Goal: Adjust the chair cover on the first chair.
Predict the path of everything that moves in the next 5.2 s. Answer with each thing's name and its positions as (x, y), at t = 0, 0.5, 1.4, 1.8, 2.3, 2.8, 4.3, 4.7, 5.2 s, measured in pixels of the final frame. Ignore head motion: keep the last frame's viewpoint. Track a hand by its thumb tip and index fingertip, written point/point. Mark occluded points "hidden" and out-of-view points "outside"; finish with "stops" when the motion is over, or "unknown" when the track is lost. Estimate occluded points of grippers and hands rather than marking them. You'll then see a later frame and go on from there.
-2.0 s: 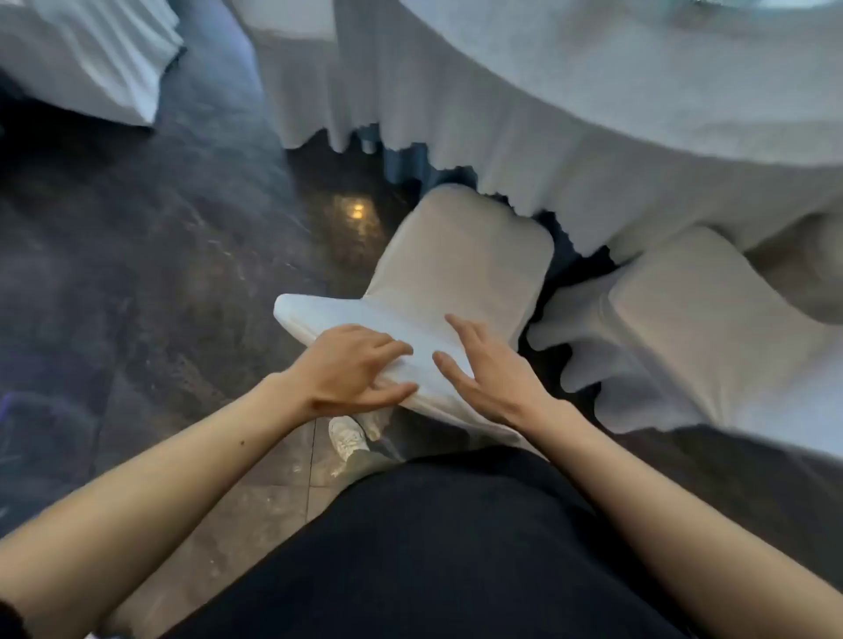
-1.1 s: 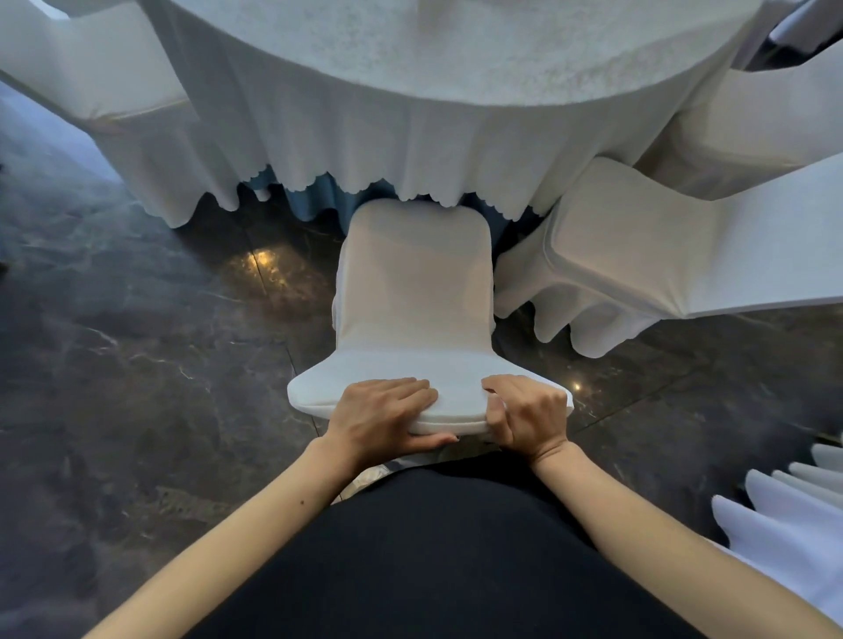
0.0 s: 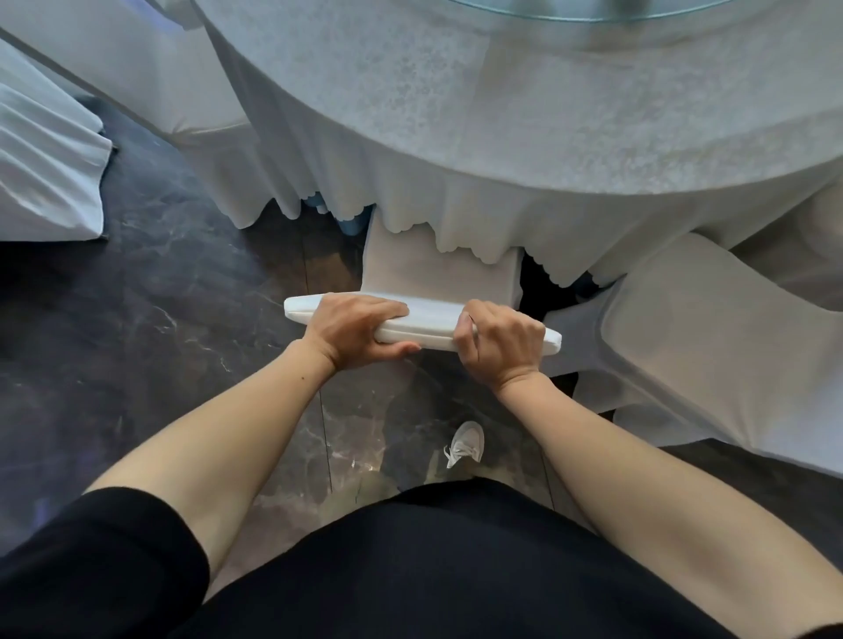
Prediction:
white covered banquet chair: (435, 287) (431, 283) (412, 285) stops
white covered banquet chair: (731, 362) (731, 362) (731, 362) (731, 362) (731, 362) (731, 362) (735, 333) (711, 294) (699, 260)
left hand: (413, 336)/(401, 305) (408, 311)/(393, 288) (505, 377)/(504, 333) (761, 441)/(737, 386) outside outside outside outside outside
right hand: (470, 308)/(477, 325) (459, 291)/(470, 307) (570, 371)/(583, 335) (829, 434)/(839, 387) outside outside outside outside outside

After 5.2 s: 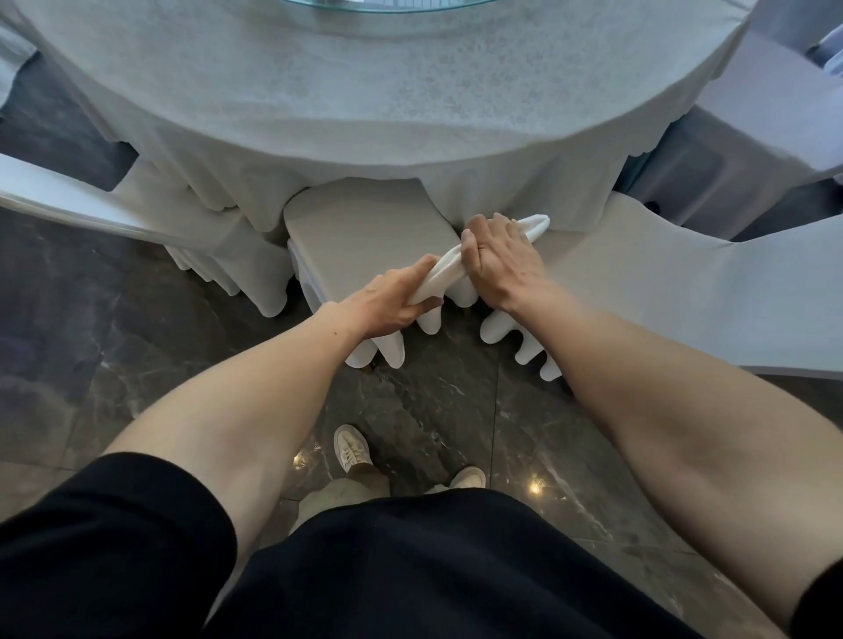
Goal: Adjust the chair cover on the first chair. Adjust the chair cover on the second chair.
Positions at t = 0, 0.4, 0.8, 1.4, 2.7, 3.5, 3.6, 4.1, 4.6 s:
white covered banquet chair: (395, 257) (391, 259) (386, 281) stops
white covered banquet chair: (678, 296) (678, 296) (678, 296) (678, 296) (678, 296) (662, 261) (653, 249) (620, 204) (619, 206)
left hand: (441, 300)/(442, 274) (443, 313)/(439, 272) (575, 350)/(567, 304) outside outside outside outside outside outside
right hand: (469, 233)/(476, 243) (466, 266)/(475, 242) (630, 333)/(632, 288) outside outside outside outside outside outside

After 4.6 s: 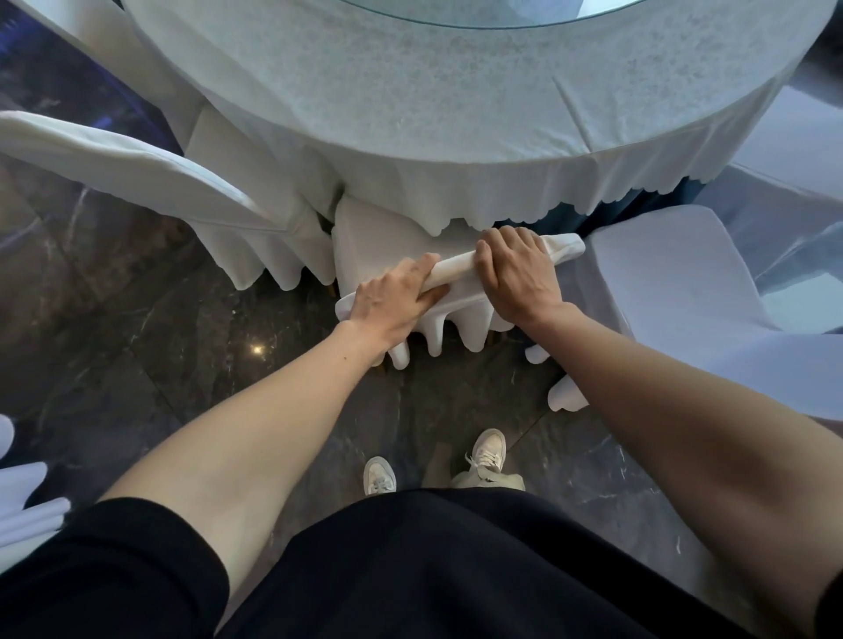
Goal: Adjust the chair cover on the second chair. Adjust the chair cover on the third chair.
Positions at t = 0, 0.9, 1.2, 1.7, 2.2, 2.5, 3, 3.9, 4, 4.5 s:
white covered banquet chair: (428, 266) (424, 284) stops
lavender-white covered banquet chair: (698, 310) (698, 310) (698, 310) (698, 310) (698, 310) (698, 310) (694, 312) (648, 252) stops
left hand: (447, 284)/(434, 262) (629, 439)/(628, 378) outside outside outside outside outside outside outside outside
right hand: (486, 242)/(491, 255) (675, 420)/(692, 368) outside outside outside outside outside outside outside outside

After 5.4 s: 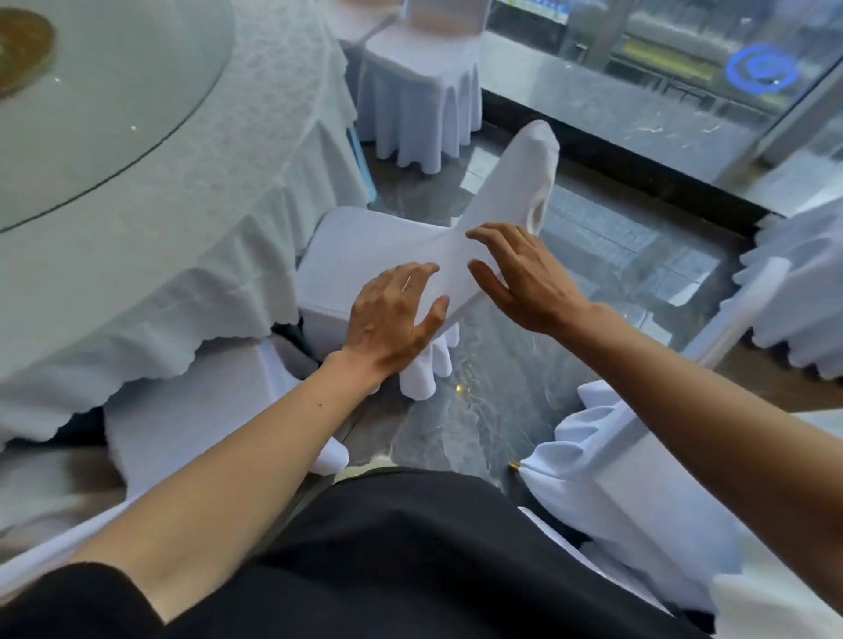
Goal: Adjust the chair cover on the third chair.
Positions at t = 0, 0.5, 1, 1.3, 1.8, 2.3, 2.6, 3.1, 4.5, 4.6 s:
lavender-white covered banquet chair: (421, 257) (421, 257) (421, 257) (421, 257) (409, 273) (379, 250) (370, 240) (361, 230) (370, 235) (370, 235)
left hand: (441, 295)/(430, 269) (505, 201)/(494, 187) (537, 153)/(518, 144) (551, 165)/(518, 167) (548, 183)/(528, 182) (484, 148)/(468, 147) (465, 134)/(450, 127) (457, 110)/(441, 107) (378, 246)/(345, 259) (359, 276)/(325, 288)
right hand: (475, 262)/(475, 237) (528, 184)/(527, 170) (542, 142)/(535, 132) (548, 162)/(532, 157) (552, 162)/(534, 158) (483, 130)/(472, 124) (464, 108)/(451, 106) (455, 82)/(441, 91) (372, 209)/(329, 208) (359, 231)/(315, 230)

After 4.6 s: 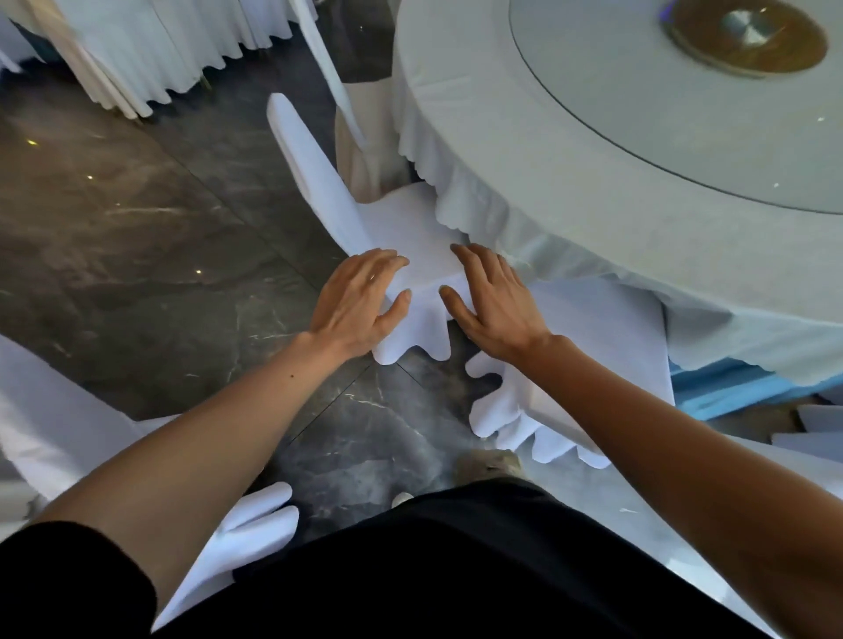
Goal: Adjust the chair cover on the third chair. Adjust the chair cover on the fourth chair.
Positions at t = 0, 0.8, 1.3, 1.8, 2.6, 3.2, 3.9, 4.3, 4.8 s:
lavender-white covered banquet chair: (389, 240) (389, 240) (389, 240) (402, 243) (409, 292) (418, 282) (436, 263) (432, 269) (414, 260)
left hand: (403, 288)/(399, 263) (315, 155)/(314, 138) (276, 131)/(292, 130) (267, 130)/(288, 136) (292, 249)/(314, 237) (317, 210)/(339, 201) (348, 174)/(366, 171) (351, 173)/(367, 172) (443, 213)/(459, 214)
right hand: (448, 286)/(459, 250) (333, 157)/(348, 142) (275, 161)/(303, 154) (284, 163)/(302, 170) (315, 265)/(344, 266) (341, 224)/(367, 239) (370, 191)/(393, 206) (371, 192)/(394, 200) (464, 242)/(491, 240)

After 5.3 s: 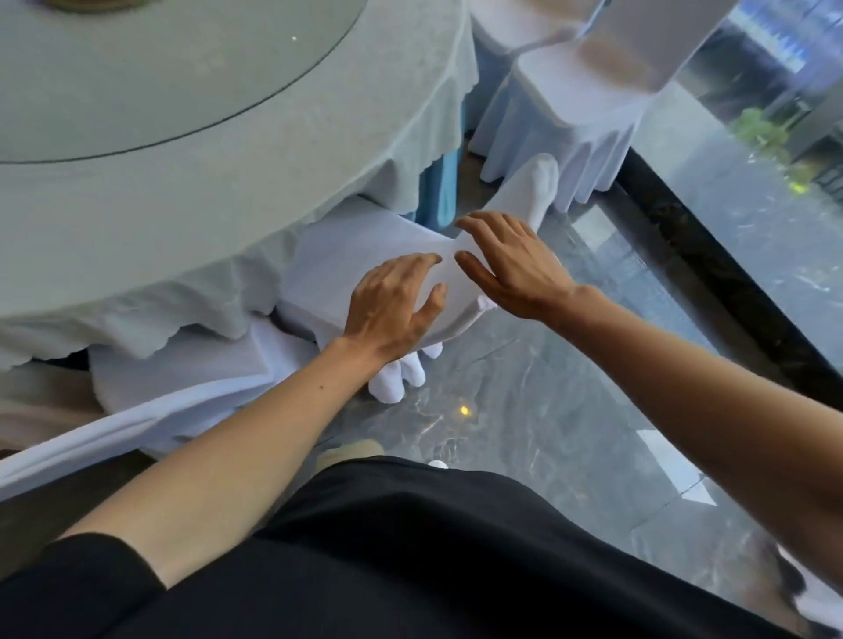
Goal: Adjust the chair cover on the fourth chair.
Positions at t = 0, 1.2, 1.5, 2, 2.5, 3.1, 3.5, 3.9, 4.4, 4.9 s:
lavender-white covered banquet chair: (395, 270) (405, 270) (398, 275) (409, 287) (408, 302) (393, 299) (375, 289) (358, 293) stops
left hand: (443, 278)/(435, 259) (552, 208)/(521, 210) (534, 219)/(506, 226) (541, 294)/(505, 298) (506, 329)/(489, 346) (438, 321)/(441, 343) (379, 287)/(384, 310) (330, 286)/(340, 310) (338, 294)/(350, 317) (332, 298)/(344, 323)
right hand: (461, 250)/(464, 223) (551, 193)/(532, 187) (549, 191)/(530, 191) (547, 282)/(544, 270) (529, 322)/(523, 315) (486, 305)/(493, 309) (424, 277)/(441, 280) (380, 284)/(399, 285) (386, 288)/(411, 288) (381, 290)/(407, 290)

